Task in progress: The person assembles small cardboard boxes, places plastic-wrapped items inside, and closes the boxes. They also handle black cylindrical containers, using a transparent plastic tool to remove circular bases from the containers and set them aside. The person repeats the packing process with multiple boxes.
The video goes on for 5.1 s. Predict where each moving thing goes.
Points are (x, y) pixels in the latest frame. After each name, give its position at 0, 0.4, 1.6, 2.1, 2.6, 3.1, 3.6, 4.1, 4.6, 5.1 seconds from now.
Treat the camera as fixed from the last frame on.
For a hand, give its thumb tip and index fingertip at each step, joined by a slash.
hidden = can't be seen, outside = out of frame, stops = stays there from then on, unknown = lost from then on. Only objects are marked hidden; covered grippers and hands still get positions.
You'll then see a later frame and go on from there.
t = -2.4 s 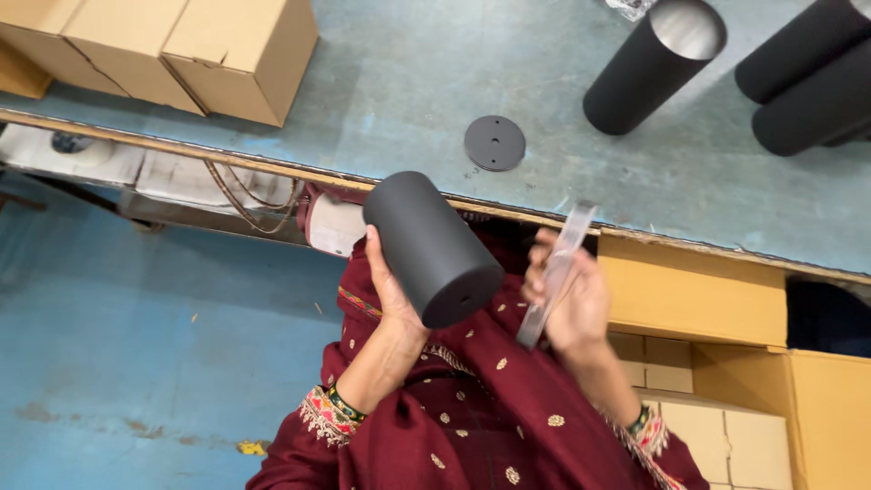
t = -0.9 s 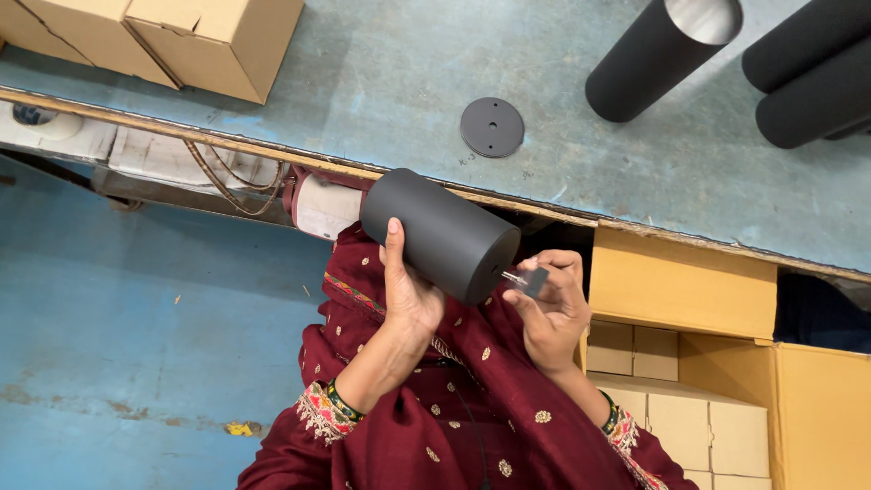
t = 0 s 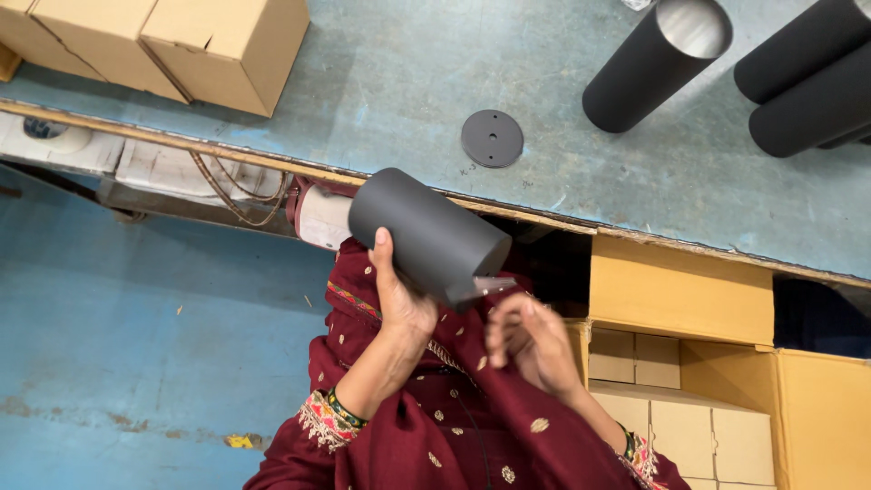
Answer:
black cylindrical container: (427, 235) (482, 268) (438, 293) (436, 274) (430, 278) (431, 277) (442, 293) (438, 285) (427, 283) (417, 286)
transparent plastic tool: (482, 287) (526, 311) (487, 297) (511, 274) (512, 294) (508, 273) (540, 303) (545, 300) (514, 305) (535, 173)
black circular base: (487, 269) hidden (458, 283) (498, 282) (492, 283) (491, 279) (491, 301) (494, 291) (490, 283) (502, 143)
left hand: (379, 234)/(395, 220) (438, 304)/(397, 217) (378, 278)/(414, 273) (369, 285)/(376, 241) (365, 279)/(386, 240) (365, 278)/(384, 241) (375, 278)/(411, 249) (377, 278)/(408, 249) (371, 280)/(394, 251) (357, 285)/(380, 260)
right hand: (525, 304)/(498, 307) (534, 277)/(502, 273) (496, 328)/(465, 341) (518, 289)/(513, 242) (519, 284)/(519, 259) (509, 295)/(504, 249) (526, 296)/(531, 278) (511, 304)/(513, 286) (486, 339)/(499, 286) (492, 186)/(514, 153)

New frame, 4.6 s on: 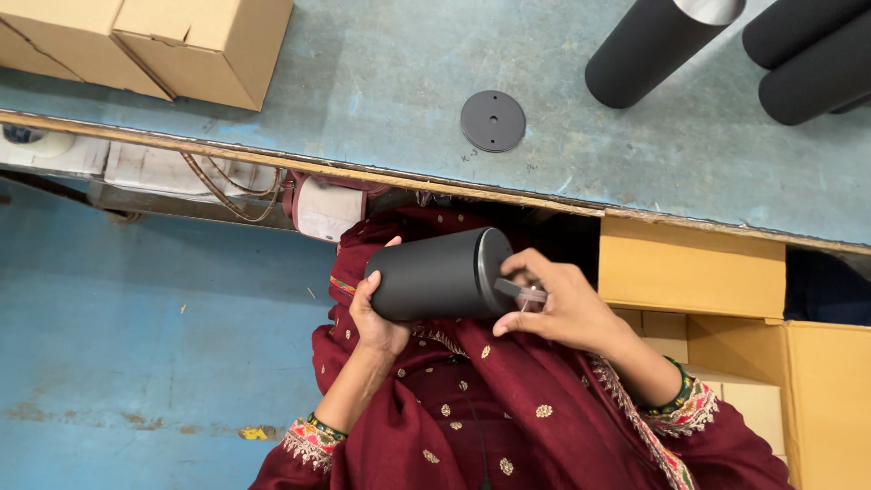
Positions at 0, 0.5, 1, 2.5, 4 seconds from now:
black cylindrical container: (434, 276) (424, 280) (401, 280) (763, 64) (761, 66)
black cylindrical container: (657, 45) (657, 45) (657, 45) (657, 45) (521, 248)
transparent plastic tool: (523, 293) (538, 154) (534, 117) (772, 62) (587, 263)
black circular base: (497, 271) (502, 125) (488, 112) stops
left hand: (375, 273)/(396, 242) (361, 279)/(382, 252) (336, 284)/(361, 256) (394, 280)/(395, 242) (493, 340)/(467, 227)
right hand: (496, 328)/(506, 274) (494, 170)/(515, 135) (501, 150)/(513, 117) (733, 70)/(762, 92) (563, 283)/(568, 254)

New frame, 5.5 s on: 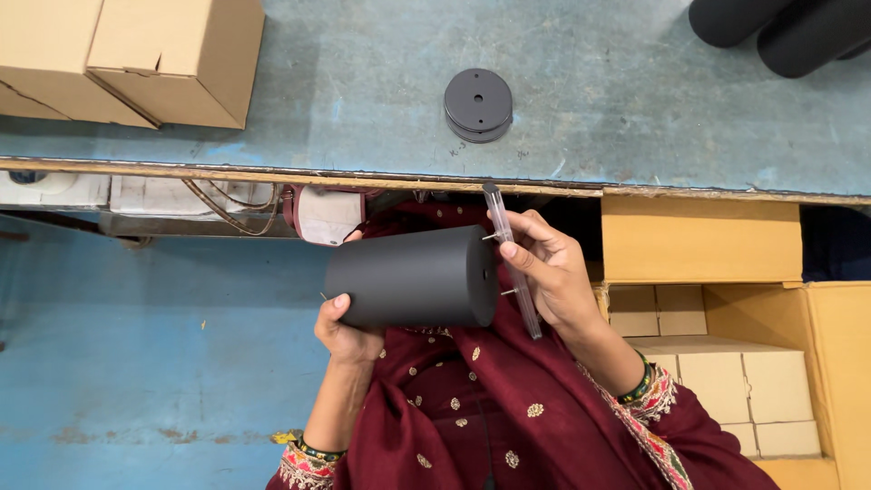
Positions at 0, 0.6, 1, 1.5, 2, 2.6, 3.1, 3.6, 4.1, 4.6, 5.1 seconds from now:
black cylindrical container: (408, 278) (411, 277) (422, 273) (418, 274) (424, 269) (420, 264) (430, 274) (428, 273) (423, 269) (426, 261) (436, 271)
transparent plastic tool: (512, 260) (506, 268) (506, 259) (482, 263) (495, 278) (489, 248) (502, 266) (516, 285) (503, 295) (497, 269) (520, 285)
black circular base: (483, 275) (491, 273) (500, 266) (466, 272) (477, 265) (480, 254) (479, 271) (480, 267) (476, 259) (474, 246) (488, 260)
left hand: (343, 298)/(356, 236) (351, 311)/(343, 235) (360, 302)/(361, 232) (350, 283)/(384, 236) (357, 281)/(385, 235) (355, 287)/(369, 236) (361, 283)/(397, 237) (361, 282)/(392, 241) (359, 282)/(385, 245) (366, 275)/(393, 243) (376, 268)/(420, 264)
right hand: (502, 249)/(493, 217) (496, 250)/(487, 221) (498, 255)/(497, 216) (523, 277)/(506, 229) (507, 285)/(486, 294) (503, 273)/(491, 225) (495, 275)/(500, 285) (509, 288)/(495, 268) (492, 303)/(481, 261) (478, 303)/(487, 250) (495, 308)/(502, 259)

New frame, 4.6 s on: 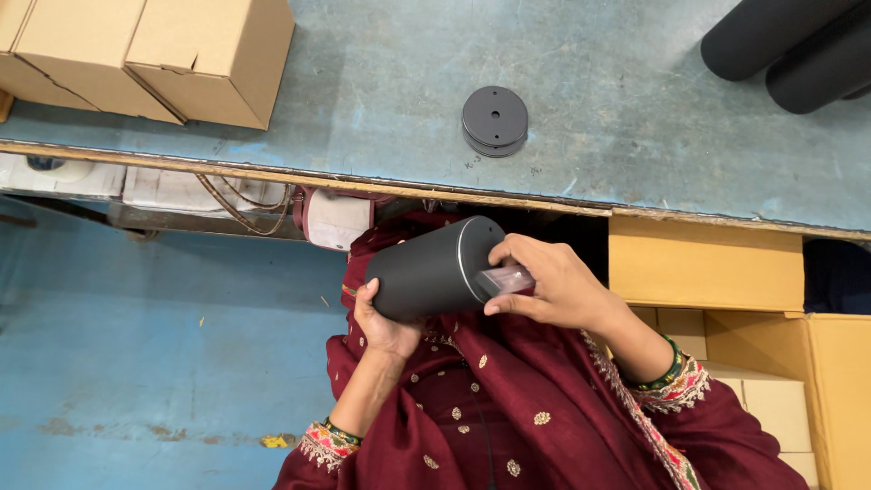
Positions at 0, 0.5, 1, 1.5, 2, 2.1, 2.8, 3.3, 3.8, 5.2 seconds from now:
black cylindrical container: (433, 269) (442, 281) (436, 285) (419, 300) (486, 263) (549, 223) (771, 18) outside (856, 0) (856, 0)
transparent plastic tool: (506, 280) (528, 298) (516, 130) (487, 175) (529, 297) (556, 264) (755, 49) outside outside (578, 91)
black circular base: (483, 257) (498, 271) (489, 113) stops
left hand: (373, 280)/(401, 250) (384, 274)/(426, 273) (373, 288)/(411, 279) (368, 312)/(368, 259) (480, 311)/(464, 219) (486, 303)/(443, 205) (412, 153)/(385, 121) (412, 163)/(390, 134) (422, 160)/(401, 129) (397, 168)/(375, 149)
right hand: (486, 313)/(497, 261) (502, 319)/(511, 271) (484, 141)/(511, 121) (464, 207)/(469, 168) (512, 292)/(517, 281) (564, 253)/(556, 225) (712, 37)/(757, 26) outside (675, 16)/outside (665, 402)/(663, 390)

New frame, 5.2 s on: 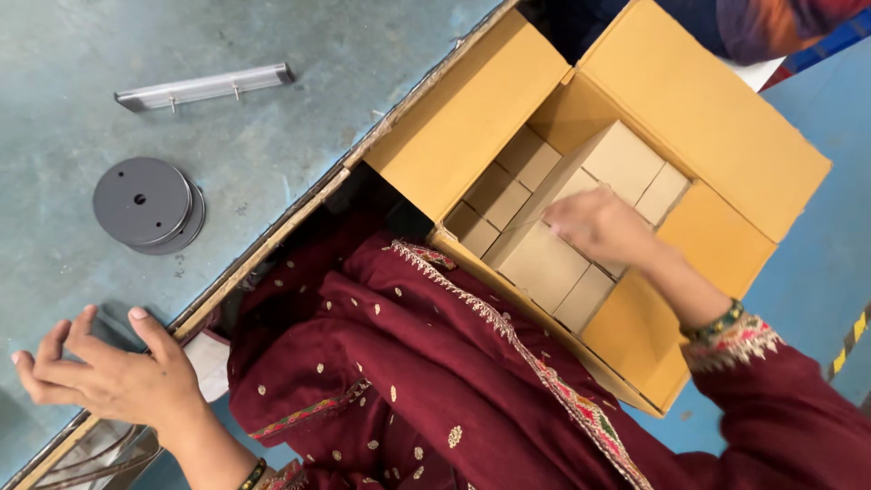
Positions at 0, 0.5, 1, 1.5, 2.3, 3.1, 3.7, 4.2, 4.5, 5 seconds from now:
black circular base: (140, 200) (140, 200) (140, 200) (178, 178) (66, 276) outside stops
small cardboard box: (542, 261) (513, 241) (516, 221) (349, 127) (259, 98) (245, 145) (230, 140) (181, 166) (171, 159) (203, 125)
left hand: (139, 322)/(99, 328) (147, 327)/(113, 328) (213, 264)/(73, 240) (222, 223)/(182, 143) (137, 268)/(7, 193) (233, 175)/(184, 151) (187, 181)/(147, 196) (137, 195)/(67, 196) (144, 197)/(83, 197) (147, 202)/(57, 194)
right hand: (556, 230)/(549, 221) (546, 274)/(477, 223) (554, 240)/(476, 190) (404, 173)/(318, 15) (280, 138)/outside (299, 161)/(131, 86) (278, 150)/(98, 92) (199, 230)/(108, 177) (68, 46)/outside (279, 32)/(259, 35)

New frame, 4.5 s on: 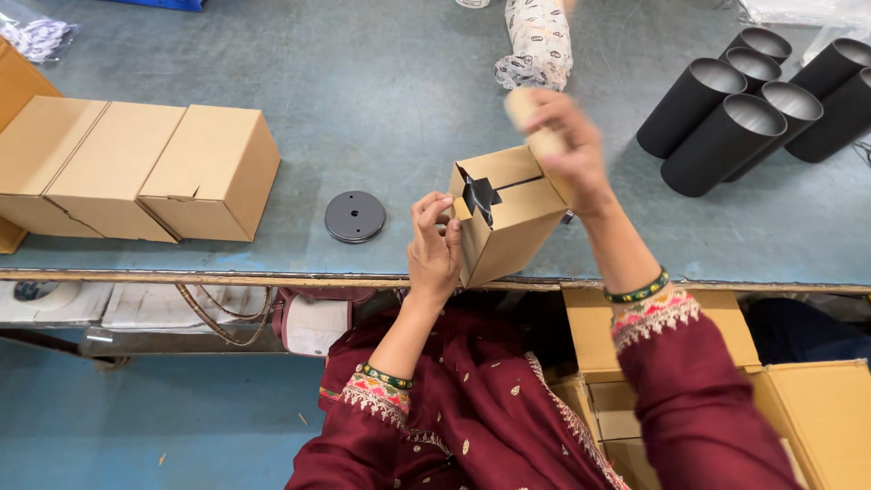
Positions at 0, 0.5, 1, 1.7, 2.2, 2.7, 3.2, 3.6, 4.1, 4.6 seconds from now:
small cardboard box: (506, 215) (500, 211) (491, 213) (499, 221) (487, 216) (495, 221) stops
black cylindrical container: hidden hidden hidden (518, 198) (494, 190) (514, 191) (514, 191) (514, 191) (500, 179) (500, 190)
clear plastic bag: hidden hidden hidden (545, 211) (509, 193) (513, 199) (546, 186) (565, 178) (534, 150) (505, 145)
left hand: (456, 218)/(443, 198) (458, 221)/(439, 189) (481, 265)/(473, 250) (495, 185)/(480, 143) (441, 199)/(452, 177) (476, 195)/(478, 187) (468, 193)/(475, 190) (500, 210)/(500, 205) (493, 212)/(467, 81) (481, 246)/(451, 163)
right hand: (544, 157)/(529, 126) (568, 203)/(551, 197) (495, 212)/(503, 174) (555, 223)/(583, 180) (515, 246)/(529, 210) (504, 207)/(501, 195) (546, 208)/(542, 197) (559, 210)/(555, 207) (529, 220)/(510, 209) (515, 233)/(521, 227)

